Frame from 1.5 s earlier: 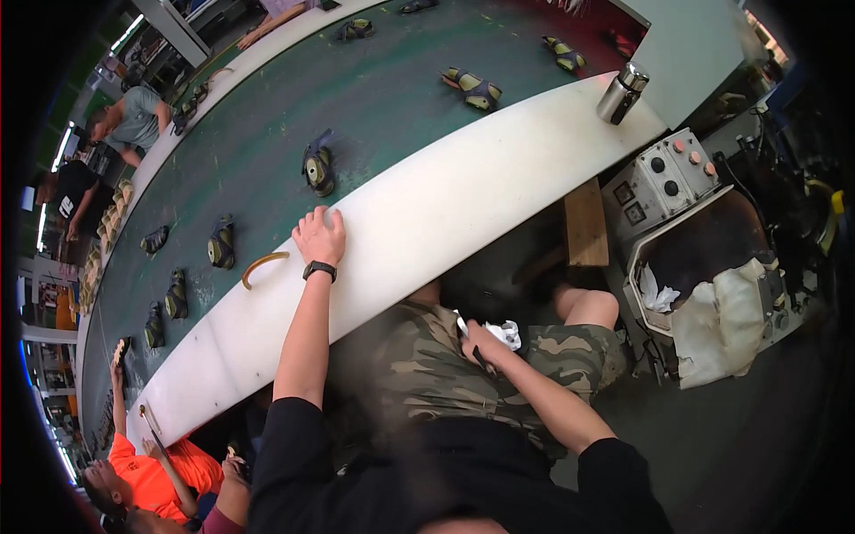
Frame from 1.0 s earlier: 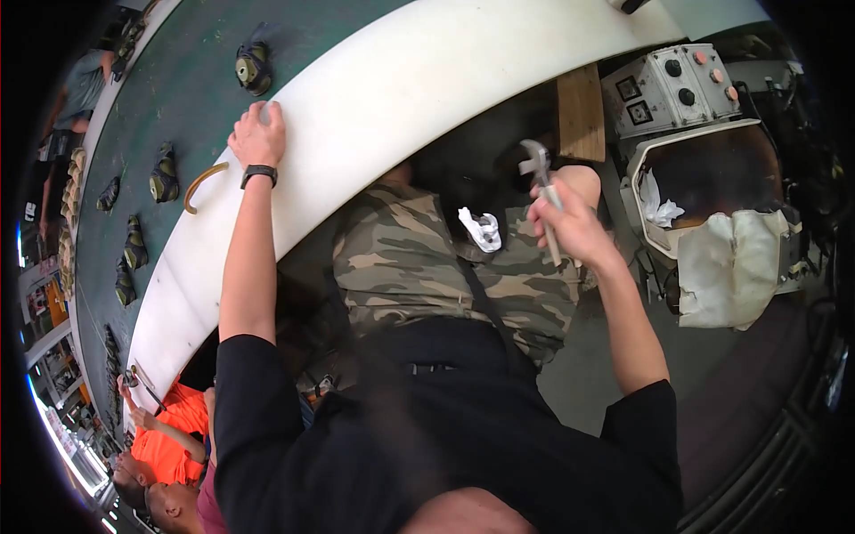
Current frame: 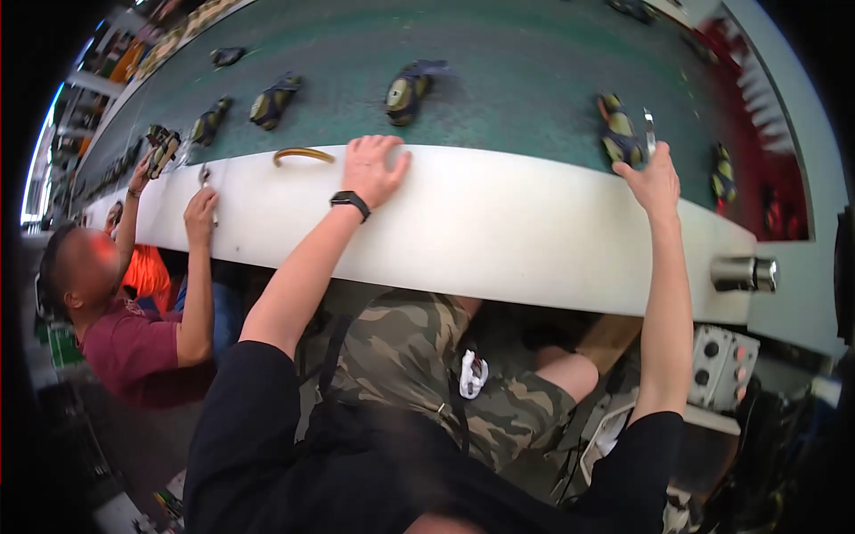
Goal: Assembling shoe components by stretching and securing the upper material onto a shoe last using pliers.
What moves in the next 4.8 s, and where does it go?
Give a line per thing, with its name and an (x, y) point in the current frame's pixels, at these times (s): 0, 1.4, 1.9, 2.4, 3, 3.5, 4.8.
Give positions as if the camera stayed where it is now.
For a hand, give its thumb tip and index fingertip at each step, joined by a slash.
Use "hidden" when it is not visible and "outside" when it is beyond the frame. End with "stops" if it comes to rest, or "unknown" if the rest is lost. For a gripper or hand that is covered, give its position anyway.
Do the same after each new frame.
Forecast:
metal lasting pliers: (651, 140) (583, 371) (501, 427) (503, 429) (478, 421) (493, 407) (480, 417)
navy strap sandal on green last: (619, 133) (574, 302) (473, 391) (480, 408) (481, 397) (480, 378) (485, 378)
left hand: (405, 154)/(398, 143) (454, 194)/(454, 181) (467, 311)/(515, 353) (486, 341)/(523, 355) (490, 341)/(508, 362) (494, 325)/(503, 325) (507, 314)/(514, 329)
right hand: (618, 165)/(652, 152) (592, 368)/(594, 319) (448, 439)/(495, 408) (449, 428)/(501, 409) (503, 420)/(474, 394) (477, 399)/(487, 392) (494, 401)/(480, 396)

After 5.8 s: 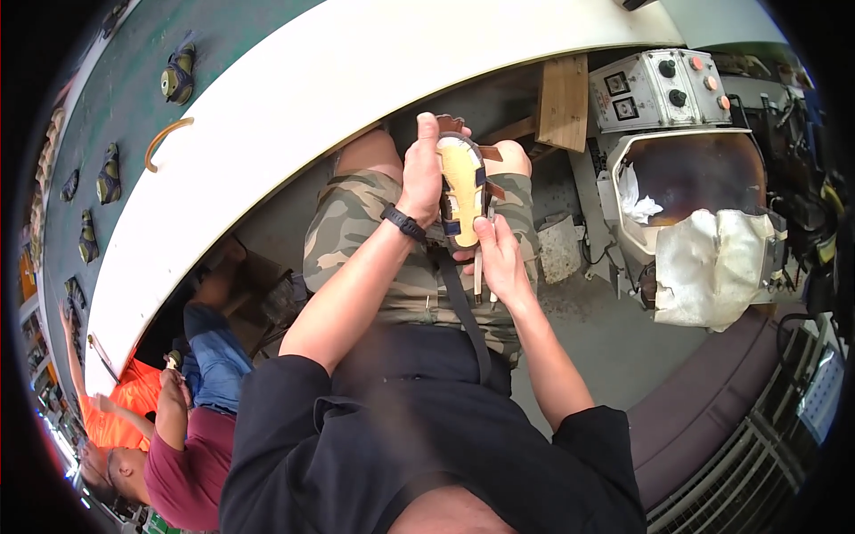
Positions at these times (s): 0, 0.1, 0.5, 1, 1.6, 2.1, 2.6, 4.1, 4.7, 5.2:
metal lasting pliers: (484, 247) (483, 245) (528, 195) (507, 175) (502, 191) (504, 183) (523, 186) (505, 174) (494, 175) (510, 181)
left hand: (434, 118)/(464, 130) (437, 122)/(465, 131) (452, 139)/(467, 136) (453, 146)/(466, 138) (460, 146)/(470, 140) (460, 147)/(477, 141) (461, 145)/(478, 137) (445, 134)/(476, 126) (454, 135)/(483, 140) (454, 135)/(480, 141)
right hand: (481, 216)/(472, 229) (479, 215)/(473, 228) (521, 201)/(512, 194) (503, 176)/(487, 185) (493, 202)/(488, 198) (522, 215)/(529, 201) (536, 209)/(519, 168) (502, 195)/(496, 141) (519, 205)/(491, 142) (509, 205)/(505, 141)

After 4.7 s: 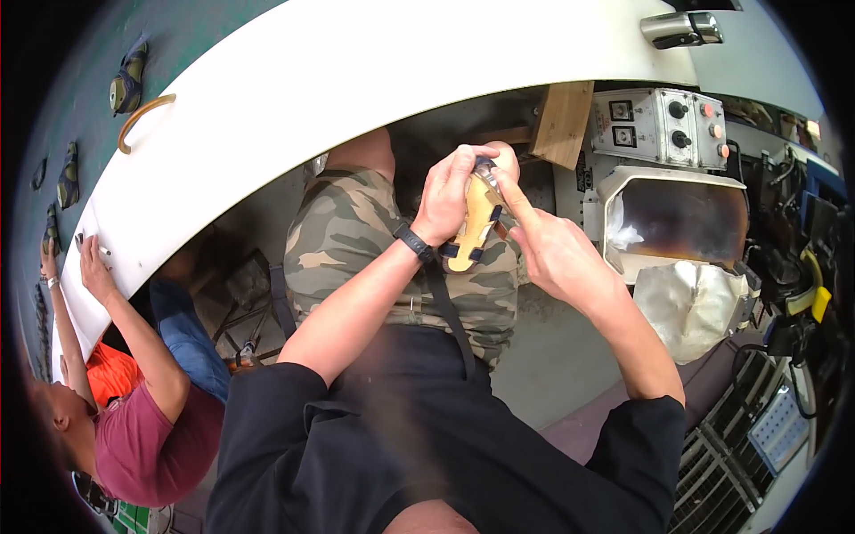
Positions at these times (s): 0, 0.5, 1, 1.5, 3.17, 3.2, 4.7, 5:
metal lasting pliers: (502, 200) (517, 209) (517, 204) (523, 134) (505, 10) (501, 8) (495, 16) (504, 17)
navy strap sandal on green last: (476, 214) (474, 211) (476, 211) (474, 207) outside outside outside outside
left hand: (467, 149)/(493, 157) (466, 150)/(490, 158) (467, 148)/(487, 156) (464, 147)/(483, 152) outside outside outside outside
right hand: (522, 234)/(507, 167) (512, 233)/(519, 166) (537, 234)/(517, 163) (526, 178)/(531, 110) (513, 37)/(522, 18) stops

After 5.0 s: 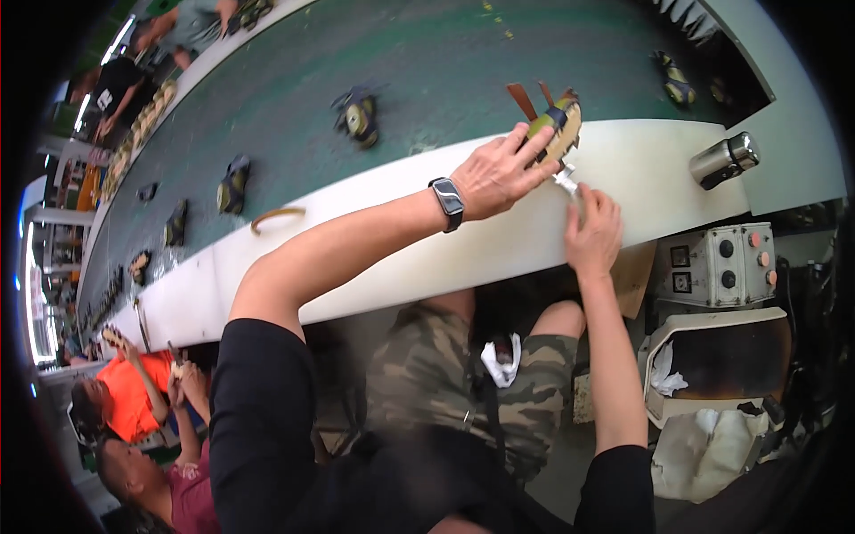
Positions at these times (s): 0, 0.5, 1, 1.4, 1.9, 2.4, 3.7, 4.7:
metal lasting pliers: (569, 184) (591, 251) (537, 319) (540, 312) (533, 283) (529, 278) (533, 285) (531, 307)
navy strap sandal on green last: (552, 131) (501, 226) (505, 230) (509, 229) (509, 230) (507, 229) (501, 227) (515, 284)
left hand: (526, 174)/(554, 161) (496, 280)/(520, 252) (495, 266)/(525, 253) (495, 267)/(524, 254) (494, 282)/(522, 256) (495, 287)/(523, 255) (499, 284)/(526, 250) (491, 271)/(512, 262)
right hand: (574, 208)/(582, 187) (592, 261)/(587, 255) (521, 320)/(527, 316) (515, 313)/(528, 306) (506, 280)/(520, 274) (504, 270)/(516, 263) (522, 271)/(524, 267) (503, 310)/(523, 286)

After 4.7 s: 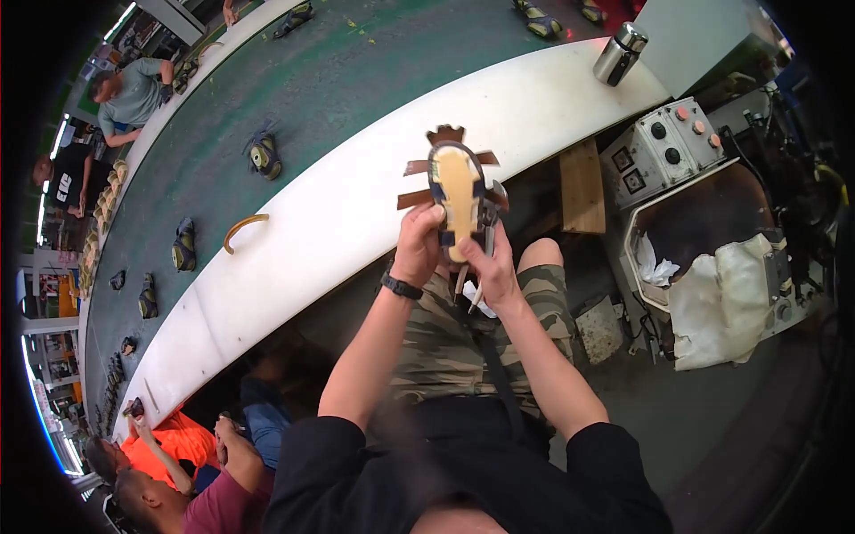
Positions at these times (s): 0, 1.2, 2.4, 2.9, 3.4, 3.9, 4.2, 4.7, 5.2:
metal lasting pliers: (489, 230) (513, 196) (525, 290) (524, 305) (534, 264) (533, 261) (529, 272) (536, 277) (536, 266)
navy strap sandal on green last: (458, 198) (475, 291) (490, 270) (495, 281) (497, 285) (498, 284) stops
left hand: (439, 205)/(457, 196) (438, 236)/(486, 243) (466, 216)/(489, 224) (476, 230)/(499, 237) (485, 238)/(499, 239) (487, 245)/(500, 239) (491, 248)/(502, 241) stops
right hand: (463, 237)/(476, 217) (488, 234)/(497, 204) (501, 302)/(511, 284) (502, 315)/(512, 295) (532, 276)/(522, 272) (529, 273)/(519, 279) (526, 287)/(519, 283) (542, 298)/(545, 290) (555, 290)/(554, 273)

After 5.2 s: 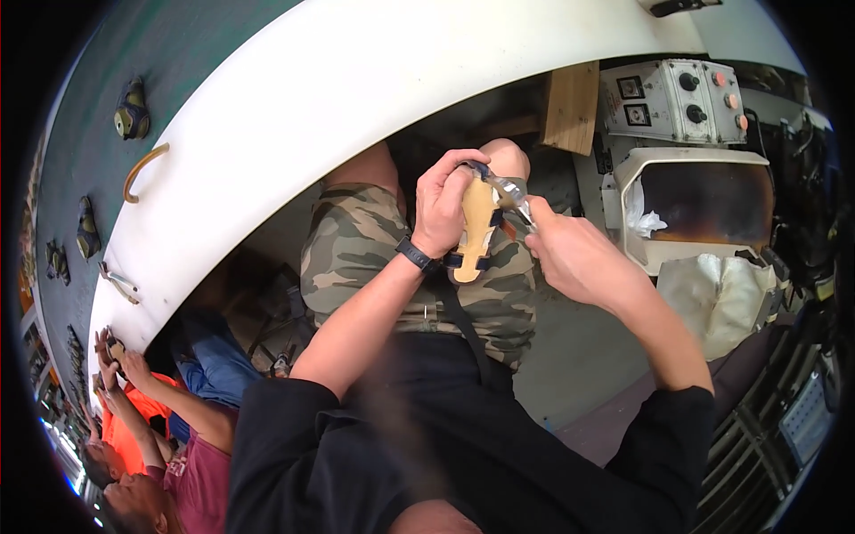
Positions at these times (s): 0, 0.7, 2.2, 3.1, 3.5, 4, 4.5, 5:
metal lasting pliers: (518, 204) (493, 177) (501, 206) (511, 211) (484, 163) (538, 121) (481, 153) outside
navy strap sandal on green last: (474, 223) (472, 216) (476, 221) (477, 220) (477, 214) (476, 217) (471, 216) (406, 182)
left hand: (465, 170)/(484, 161) (459, 167)/(480, 157) (459, 159)/(486, 164) (457, 158)/(483, 162) (457, 156)/(480, 157) (443, 157)/(473, 160) (449, 165)/(465, 158) (402, 145)/(400, 116)
right hand: (539, 240)/(540, 218) (506, 208)/(515, 139) (529, 245)/(503, 179) (537, 244)/(506, 173) (517, 197)/(500, 133) (520, 187)/(522, 105) (503, 184)/(485, 113) (499, 23)/outside

